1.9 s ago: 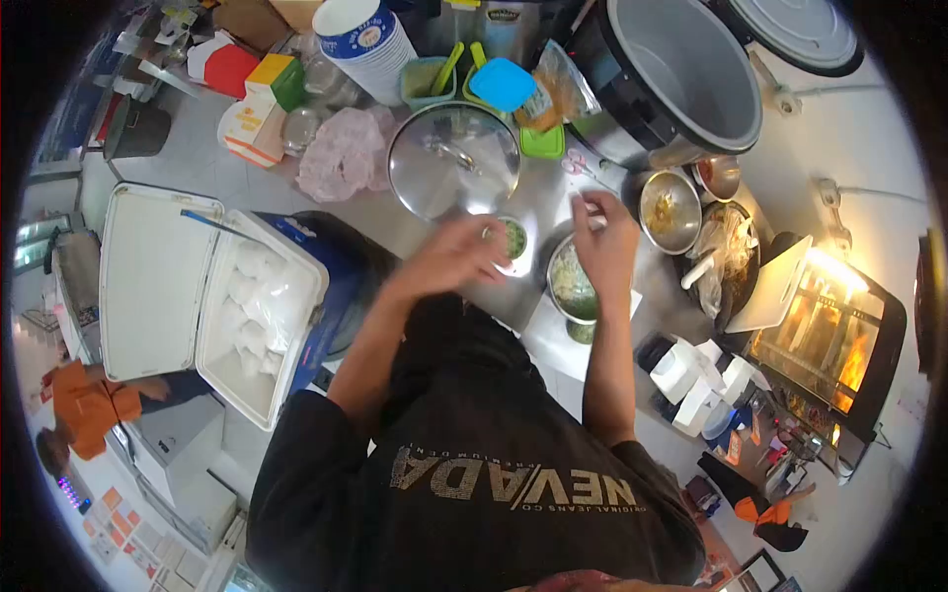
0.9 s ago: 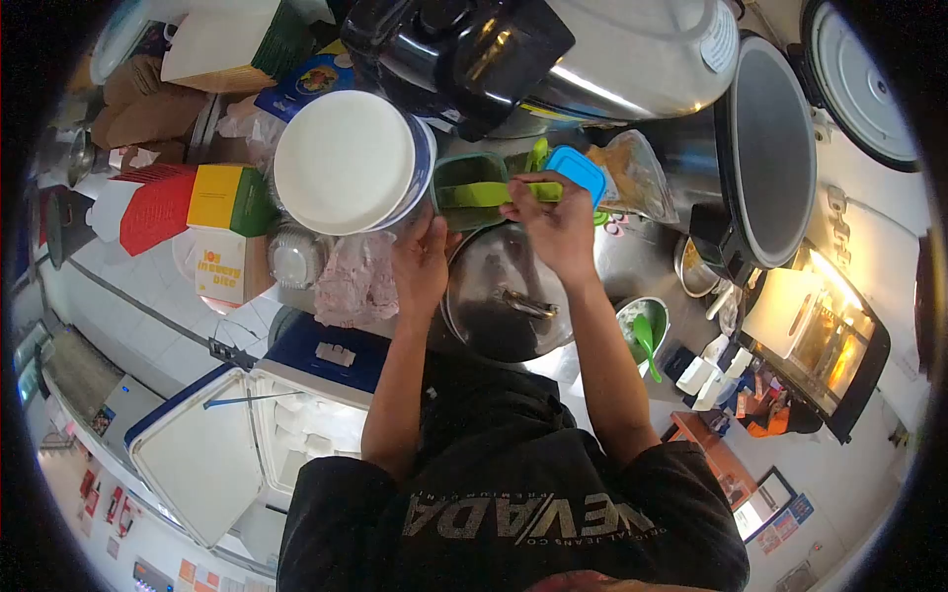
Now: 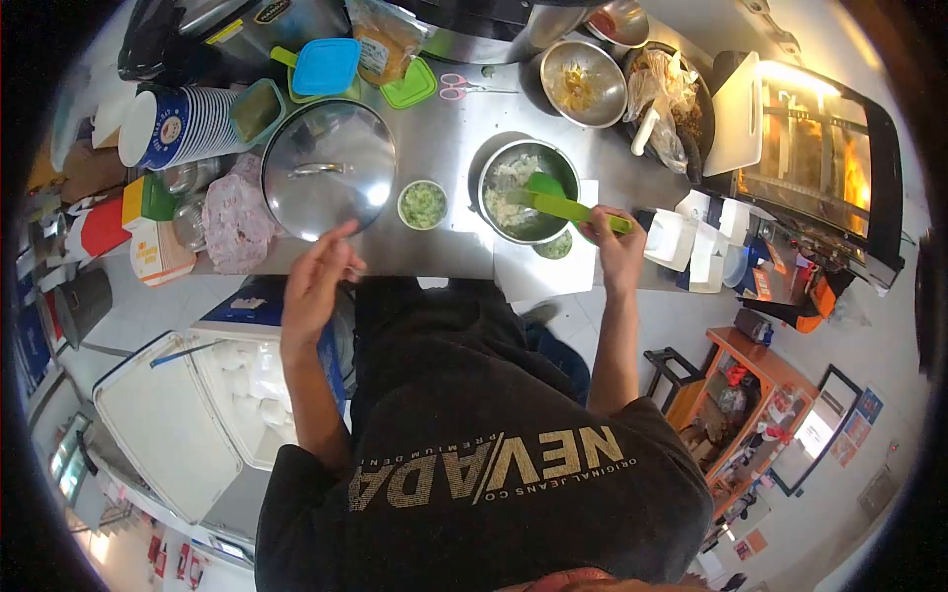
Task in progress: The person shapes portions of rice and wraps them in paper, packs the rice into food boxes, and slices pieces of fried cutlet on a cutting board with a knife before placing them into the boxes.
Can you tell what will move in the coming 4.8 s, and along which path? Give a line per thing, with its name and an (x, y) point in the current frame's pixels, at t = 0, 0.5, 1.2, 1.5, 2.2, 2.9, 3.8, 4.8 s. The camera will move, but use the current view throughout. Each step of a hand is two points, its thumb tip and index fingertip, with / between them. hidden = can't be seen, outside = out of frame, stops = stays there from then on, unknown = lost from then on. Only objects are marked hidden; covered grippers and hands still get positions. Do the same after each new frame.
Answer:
lime green long-handled utensil: (570, 210) (558, 189) (271, 115) stops
green rice paddle: (547, 188) (547, 188) (537, 186) (557, 181) (512, 205) (539, 172) (529, 196) (544, 181)
steel mixing bowl: (527, 191) (527, 191) (527, 191) (524, 184) (532, 186) (528, 180) (518, 170) (516, 151)
left hand: (342, 243)/(354, 225) (356, 300)/(369, 287) (449, 263)/(461, 259) (505, 229)/(482, 217) (488, 215)/(476, 197) (491, 209)/(474, 182) (492, 204)/(462, 178) (473, 245)/(435, 225)
right hand: (598, 210)/(594, 210) (594, 198)/(589, 196) (550, 176)/(571, 170) (568, 206)/(578, 200) (546, 227)/(536, 201) (563, 182)/(562, 178) (551, 207)/(548, 201) (569, 199)/(570, 196)

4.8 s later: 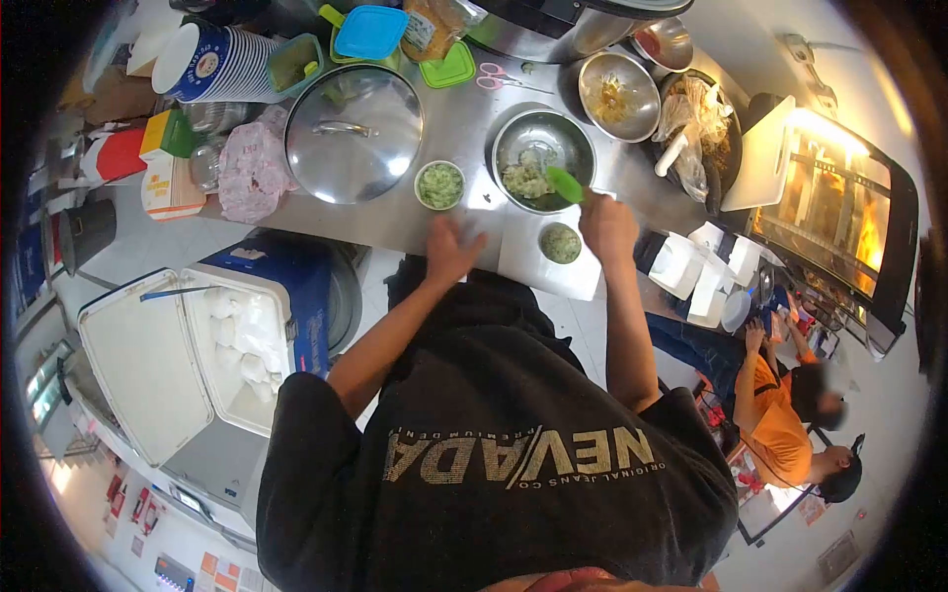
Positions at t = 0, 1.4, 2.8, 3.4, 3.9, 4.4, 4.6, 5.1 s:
green rice paddle: (564, 184) (515, 153) (548, 159) (549, 174) (531, 165) (557, 140) (569, 127) (560, 171)
small white cup: (440, 185) (504, 198) (537, 159) (543, 165) (532, 170) (539, 168) (526, 167) (541, 156)
round green rice portion: hidden (504, 198) (534, 159) (543, 162) (541, 165) (538, 167) (527, 166) (540, 154)
left hand: (483, 234)/(449, 209) (512, 229)/(509, 184) (545, 187)/(523, 134) (556, 204)/(537, 143) (538, 199)/(526, 145) (535, 192)/(530, 143) (523, 195)/(518, 144) (518, 130)/(544, 132)
right hand: (587, 204)/(588, 202) (541, 172)/(539, 166) (582, 205)/(590, 176) (568, 215)/(560, 197) (563, 205)/(553, 189) (585, 184)/(575, 168) (596, 161)/(588, 154) (573, 191)/(559, 186)

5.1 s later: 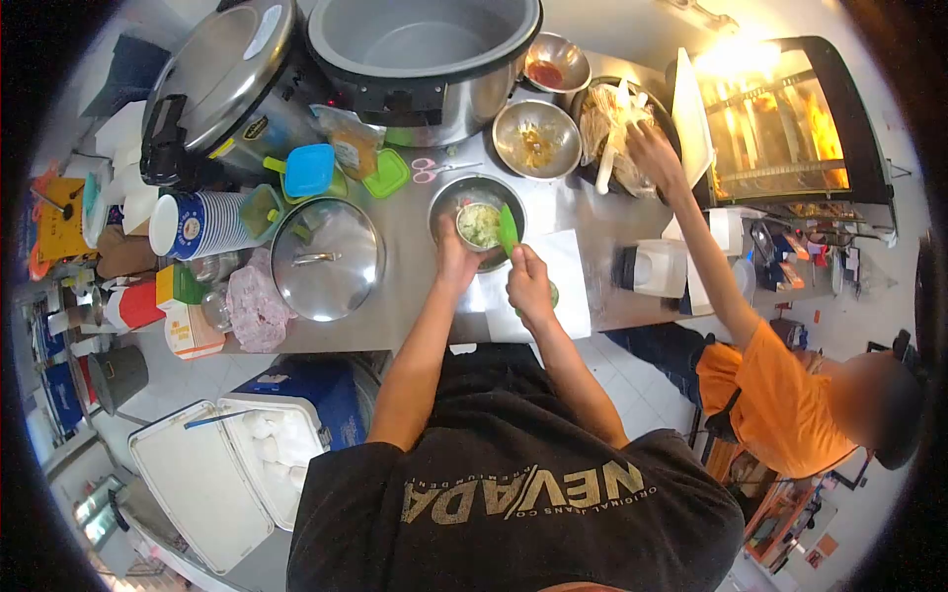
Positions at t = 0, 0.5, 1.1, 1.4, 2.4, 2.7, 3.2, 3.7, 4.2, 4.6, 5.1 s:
green rice paddle: (508, 231) (493, 212) (504, 220) (487, 214) stops
small white cup: (478, 226) (465, 232) (435, 241) (427, 295) (409, 297) stops
white wrapping paper: (555, 287) (555, 287) (555, 287) (555, 287) (545, 289) (567, 311) (571, 310) (559, 306) (556, 301) (553, 304) (558, 309)
round green rice portion: (478, 225) (465, 232) (437, 240) (427, 295) (409, 297) stops
left hand: (449, 212)/(475, 205) (444, 213)/(470, 211) (418, 215)/(453, 221) (408, 280)/(435, 277) (527, 338)/(525, 323) (527, 326)/(521, 315) (532, 329)/(531, 320) (498, 292)/(491, 285) (551, 323)/(550, 304) (549, 322)/(549, 304) (553, 333)/(557, 317)
right hand: (515, 245)/(504, 246) (502, 239)/(500, 234) (527, 215)/(520, 208) (466, 271)/(470, 260) (575, 318)/(573, 311) (578, 308)/(575, 307) (578, 309)/(579, 290) (568, 271)/(567, 263) (552, 267)/(544, 250) (535, 266)/(534, 256) (564, 321)/(556, 305)

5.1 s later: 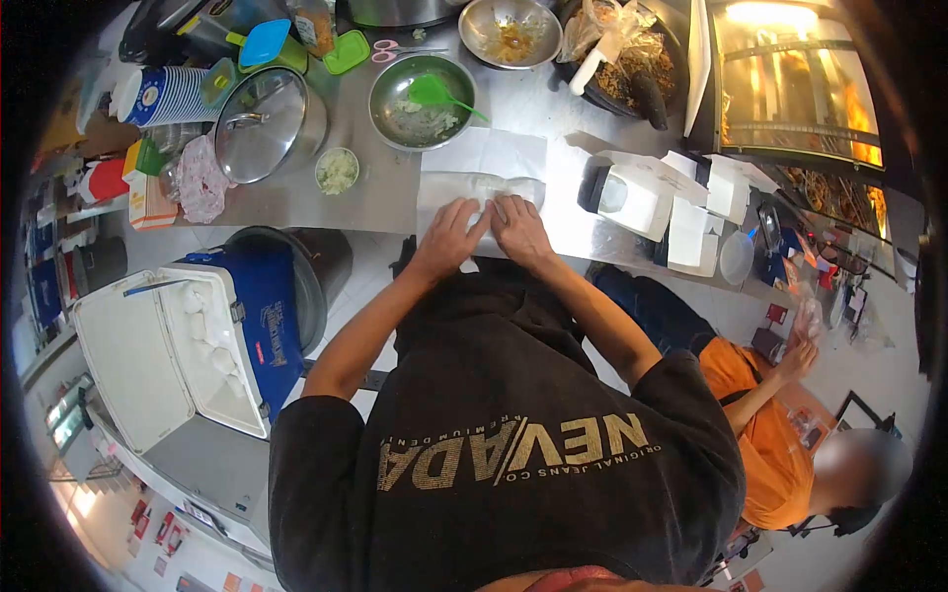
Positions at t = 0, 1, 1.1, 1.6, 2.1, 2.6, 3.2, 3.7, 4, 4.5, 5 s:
white wrapping paper: (481, 195) (485, 190) (480, 189) (512, 168) (672, 269) (722, 196) (703, 188) stops
white-lined food box: (634, 198) (634, 198) (634, 198) (634, 198) (634, 198) (630, 190) (614, 158) stops
blue and white food box: (692, 237) (692, 237) (692, 237) (692, 237) (692, 237) (692, 237) (677, 229) (768, 249) (677, 295) (616, 349) (647, 321)
left hand: (476, 227)/(483, 208) (464, 197)/(462, 190) (468, 202)/(464, 198) (480, 170)/(508, 174) (674, 250)/(668, 254) (641, 225)/(648, 220) (655, 198)/(631, 206) (727, 211)/(700, 204) (682, 276)/(685, 254) (622, 346)/(635, 329) (605, 412)/(638, 340)
right hand: (501, 224)/(494, 203) (500, 207)/(507, 181) (480, 211)/(502, 176) (501, 180)/(536, 161) (675, 275)/(685, 257) (722, 189)/(727, 191) (664, 255)/(671, 250) (798, 260)/(791, 264) (701, 341)/(697, 342) (647, 375)/(641, 381) (621, 365)/(629, 363)

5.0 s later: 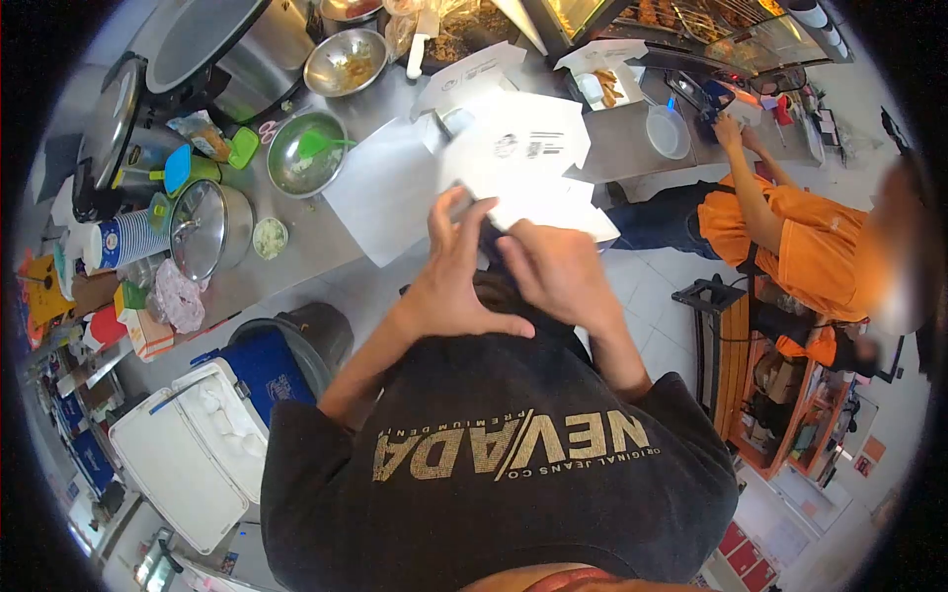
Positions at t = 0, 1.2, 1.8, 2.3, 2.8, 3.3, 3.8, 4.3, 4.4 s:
small white cup: (270, 238) (270, 238) (270, 238) (270, 238) (270, 238) (292, 243) (378, 193) (293, 246) (279, 244)
round green rice portion: (270, 238) (270, 238) (270, 238) (270, 238) (270, 238) (290, 243) (337, 216) (385, 192) (385, 192)
blue and white food box: (526, 200) (547, 155) (580, 172) (569, 135) stops
left hand: (529, 308)/(507, 214) (497, 190)/(511, 164) (592, 208)/(549, 141) (558, 172)/(524, 148) (296, 254)/(265, 276) (298, 248)/(252, 238) (382, 254)/(355, 222) (385, 258)/(378, 243) (379, 252)/(374, 242)
right hand: (506, 247)/(520, 244) (601, 139)/(600, 125) (629, 188)/(619, 152) (612, 166)/(610, 147) (356, 227)/(355, 217) (291, 208)/(280, 235) (370, 209)/(363, 181) (290, 256)/(278, 230) (276, 252)/(264, 232)

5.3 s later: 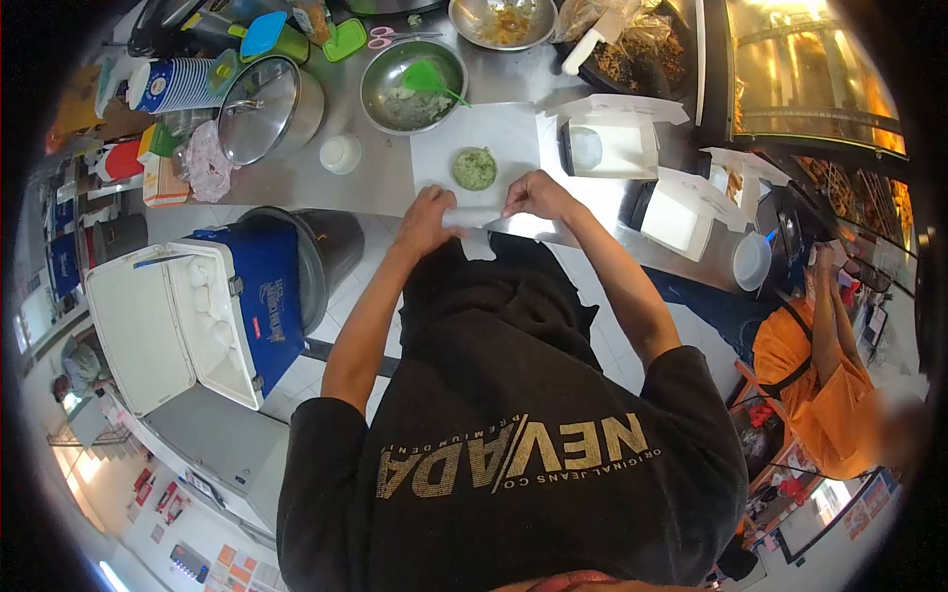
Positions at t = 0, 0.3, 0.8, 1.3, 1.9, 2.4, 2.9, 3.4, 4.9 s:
white wrapping paper: (476, 178) (476, 184) (476, 185) (483, 198) (483, 191) (481, 188) (477, 193) (478, 193) (471, 181)
left hand: (465, 224)/(451, 209) (451, 206)/(445, 205) (447, 240)/(452, 238) (432, 176)/(432, 165) (477, 214)/(479, 191) (473, 217)/(478, 194) (451, 215)/(462, 194) (453, 207)/(454, 192) (466, 218)/(444, 181)
right hand: (508, 213)/(510, 208) (507, 199)/(506, 197) (528, 239)/(523, 234) (511, 167)/(513, 161) (483, 142)/(485, 126) (498, 197)/(489, 184) (495, 211)/(490, 192) (502, 210)/(499, 191) (468, 199)/(481, 166)

